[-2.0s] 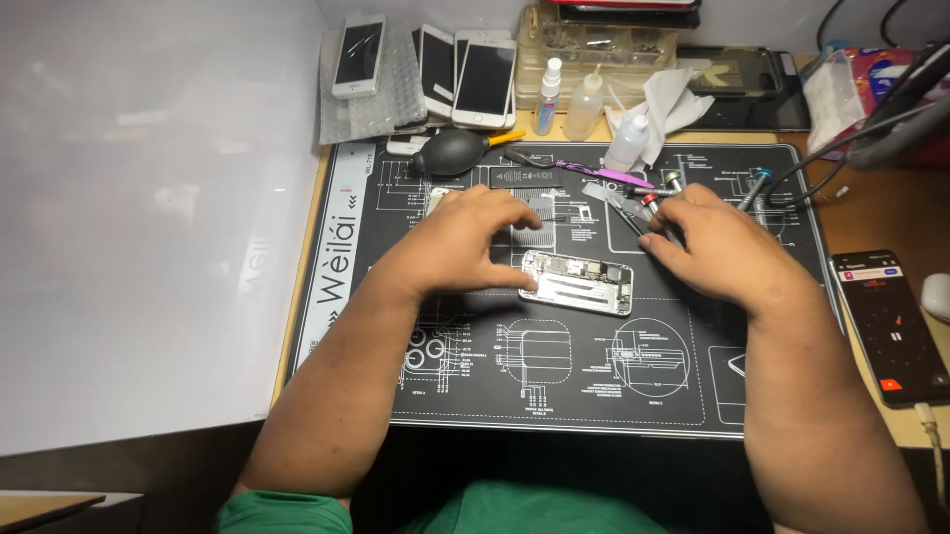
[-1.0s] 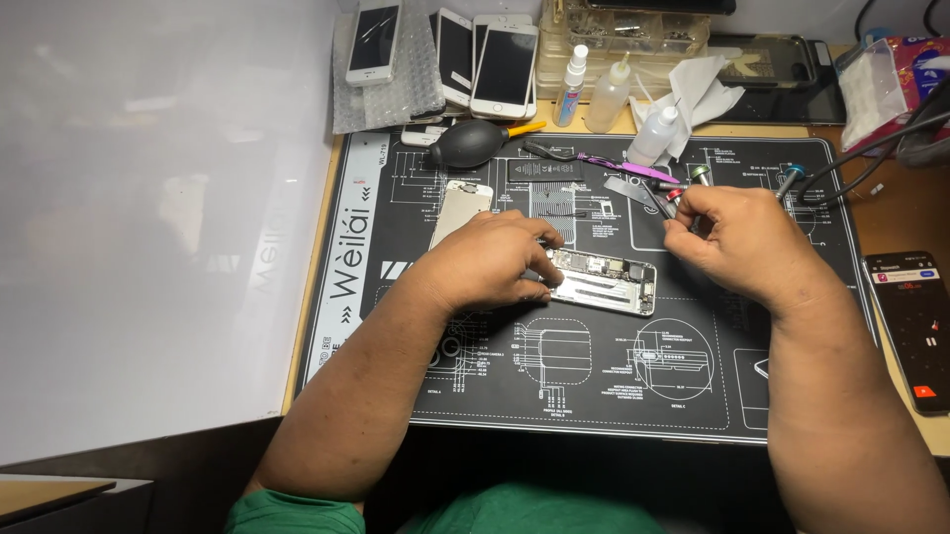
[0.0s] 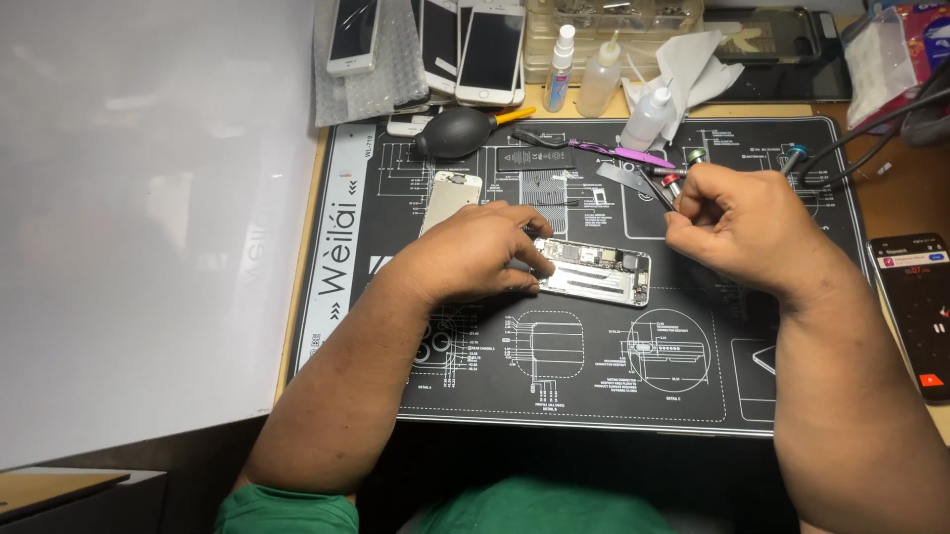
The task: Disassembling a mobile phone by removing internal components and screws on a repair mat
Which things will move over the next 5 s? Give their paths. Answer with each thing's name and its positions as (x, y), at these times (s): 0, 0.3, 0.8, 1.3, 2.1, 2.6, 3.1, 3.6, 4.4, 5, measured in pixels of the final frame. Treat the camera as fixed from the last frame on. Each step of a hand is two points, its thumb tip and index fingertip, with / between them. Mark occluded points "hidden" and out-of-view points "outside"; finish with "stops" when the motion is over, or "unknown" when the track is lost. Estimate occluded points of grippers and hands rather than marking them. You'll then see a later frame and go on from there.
opened phone chassis: (594, 273) (593, 272) (592, 301) (582, 305) (554, 300) stops
red-capped precision screwdriver: (674, 188) (674, 188) (674, 188) (674, 188) (668, 196) (664, 185) (620, 194) (616, 198) (596, 209) (575, 229)
black tweezers: (661, 194) (666, 185) hidden hidden (674, 276) stops
left hand: (534, 291)/(548, 277) (534, 288)/(543, 277) (586, 331)/(572, 259) (579, 346)/(609, 248) (556, 281)/(558, 234) (550, 298)/(568, 232) (563, 290)/(569, 281) (566, 295)/(591, 260) (563, 296)/(583, 276) (554, 303)/(570, 281)
right hand: (675, 224)/(696, 221) (672, 206)/(652, 198) (677, 236)/(660, 225) (650, 286)/(656, 290) (671, 210)/(692, 213) (688, 186)/(708, 169) (629, 216)/(670, 119) (628, 215)/(657, 132) (609, 231)/(621, 152) (586, 235)/(576, 196)

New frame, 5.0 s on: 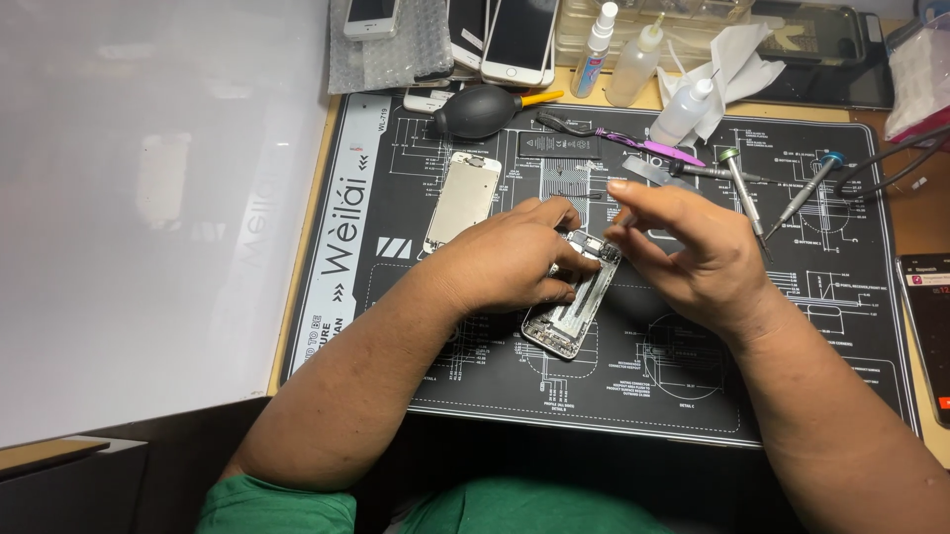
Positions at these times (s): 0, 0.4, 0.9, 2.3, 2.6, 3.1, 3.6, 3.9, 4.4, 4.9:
red-capped precision screwdriver: (625, 223) (629, 221) (630, 218) (645, 203) (656, 201) (669, 215) (663, 240) (667, 246) stops
right hand: (613, 230)/(608, 188) (633, 219)/(622, 169) (635, 225)/(633, 162) (633, 229)/(661, 144) (640, 217)/(668, 155) (665, 212)/(705, 193) (657, 249)/(659, 241) (667, 251)/(659, 246) (671, 243)/(663, 254) (671, 238)/(656, 247)

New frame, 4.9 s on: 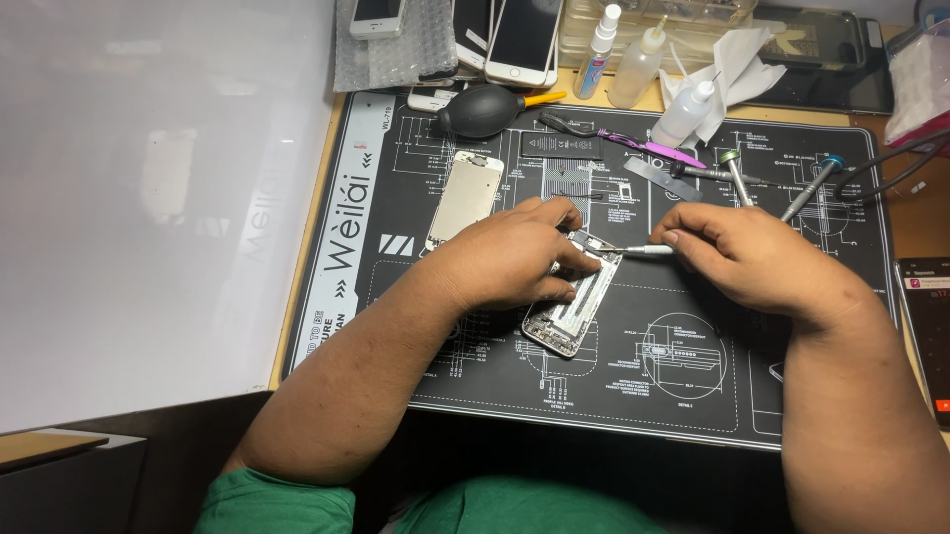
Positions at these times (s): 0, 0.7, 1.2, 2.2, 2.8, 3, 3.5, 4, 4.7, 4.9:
red-capped precision screwdriver: (674, 249) (669, 227) (672, 232) (713, 194) (724, 178) (724, 180) (722, 192) (683, 199) (642, 212) (639, 214)
left hand: (571, 297)/(596, 272) (582, 211)/(583, 209) (589, 219)/(589, 218) (599, 169)/(586, 170) (634, 177)/(634, 169) (632, 181)/(633, 180) (562, 209)/(561, 200) (570, 251)/(574, 234) (568, 274)/(584, 220) (570, 273)/(581, 242)
right hand: (672, 237)/(658, 246) (656, 239)/(662, 229) (653, 240)/(654, 236) (695, 195)/(699, 185) (714, 179)/(718, 171) (713, 180)/(717, 172) (703, 197)/(714, 184) (673, 204)/(684, 148) (625, 229)/(646, 152) (624, 229)/(644, 153)

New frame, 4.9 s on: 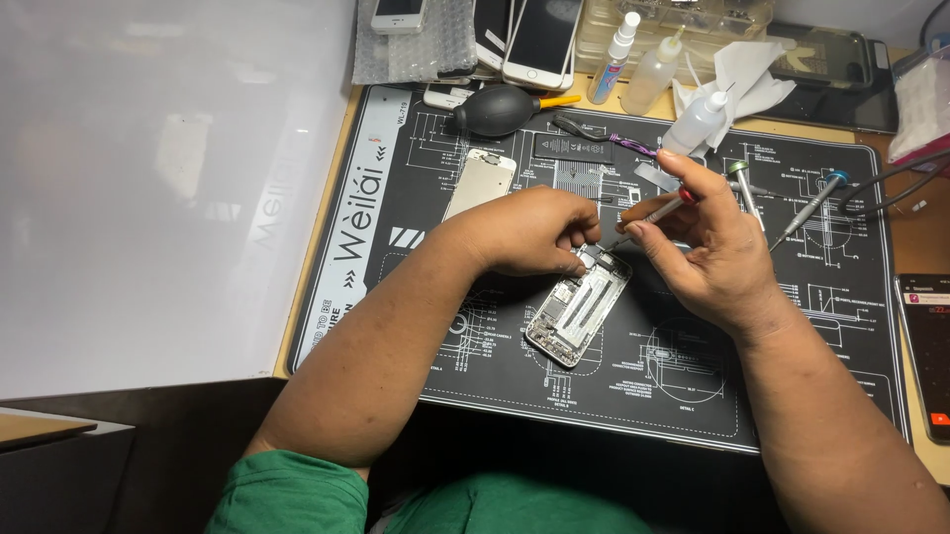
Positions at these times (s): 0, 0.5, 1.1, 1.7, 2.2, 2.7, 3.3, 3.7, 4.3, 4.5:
red-capped precision screwdriver: (652, 220) (636, 226) (627, 222) (627, 226) (623, 226) (643, 212) (645, 208) (661, 196) (673, 189) (715, 167)
left hand: (579, 275)/(590, 246) (583, 259)/(588, 244) (582, 261)/(585, 244) (583, 261)/(586, 244) (581, 260)/(589, 235) (579, 244)/(586, 219) (582, 253)/(590, 236) (584, 255)/(591, 236) (605, 249)/(599, 246) (603, 228)/(601, 224)
right hand: (636, 233)/(660, 159) (645, 224)/(642, 160) (631, 229)/(641, 171) (628, 234)/(638, 177) (625, 238)/(636, 174) (640, 230)/(676, 150) (637, 230)/(671, 150) (653, 216)/(696, 136) (661, 207)/(721, 128) (700, 182)/(773, 111)

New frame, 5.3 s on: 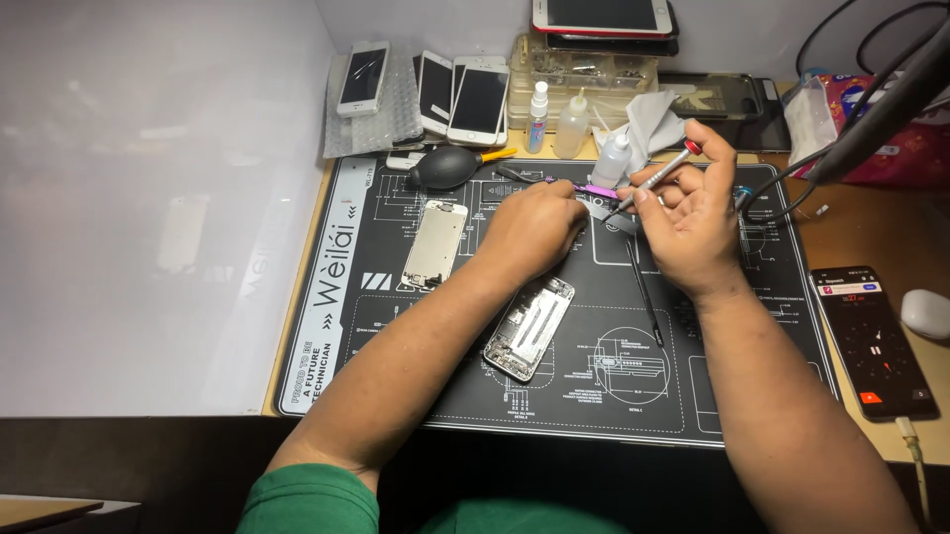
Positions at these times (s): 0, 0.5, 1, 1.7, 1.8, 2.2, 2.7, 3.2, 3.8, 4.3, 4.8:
red-capped precision screwdriver: (653, 181) (650, 183) (640, 192) (582, 234) (580, 236) (579, 242) (577, 241) (553, 264) (561, 260) (560, 260) (563, 252)
left hand: (576, 221)/(576, 222) (566, 233)/(577, 236) (547, 246)/(555, 241) (533, 279)/(545, 271) (540, 286)/(547, 271) (528, 309)/(538, 279) (534, 295)/(534, 273) (531, 292)/(519, 284) (516, 291)/(513, 285) (518, 284)/(515, 283) (524, 285)/(518, 282)
right hand: (641, 191)/(694, 126) (639, 194)/(688, 128) (631, 204)/(683, 134) (576, 258)/(590, 192) (577, 259)/(588, 193) (573, 268)/(580, 206) (568, 266)/(578, 203) (554, 268)/(541, 234) (581, 254)/(559, 221) (575, 265)/(555, 222) (566, 271)/(557, 210)

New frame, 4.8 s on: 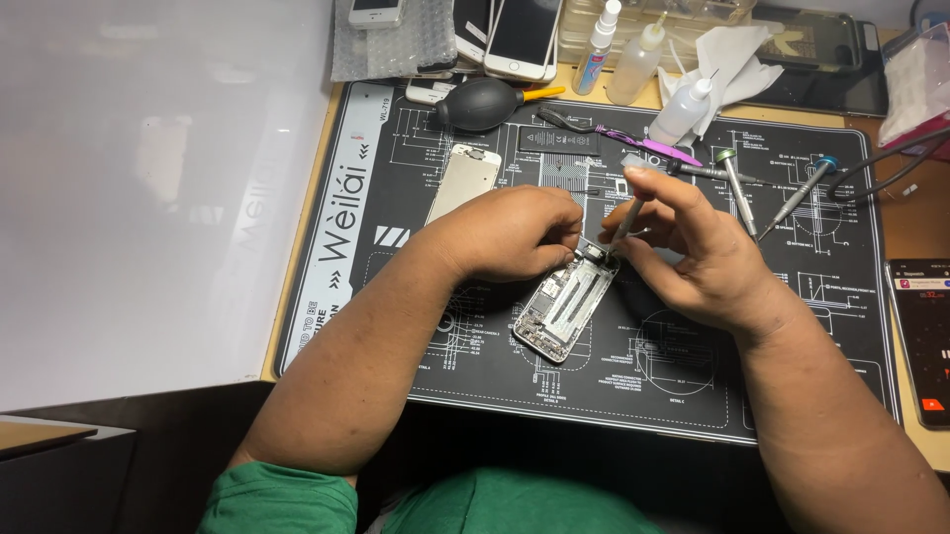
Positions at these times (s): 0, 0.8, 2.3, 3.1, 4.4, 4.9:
red-capped precision screwdriver: (626, 223) (673, 184) (716, 135) (647, 195) (640, 210) (635, 213)
left hand: (568, 255)/(562, 251) (559, 259)/(558, 254) (564, 253)/(564, 246) (556, 238)/(555, 241) stops
right hand: (624, 245)/(629, 171) (662, 209)/(712, 124) (703, 158)/(695, 115) (639, 225)/(667, 133) (644, 224)/(646, 167) (634, 234)/(641, 171)

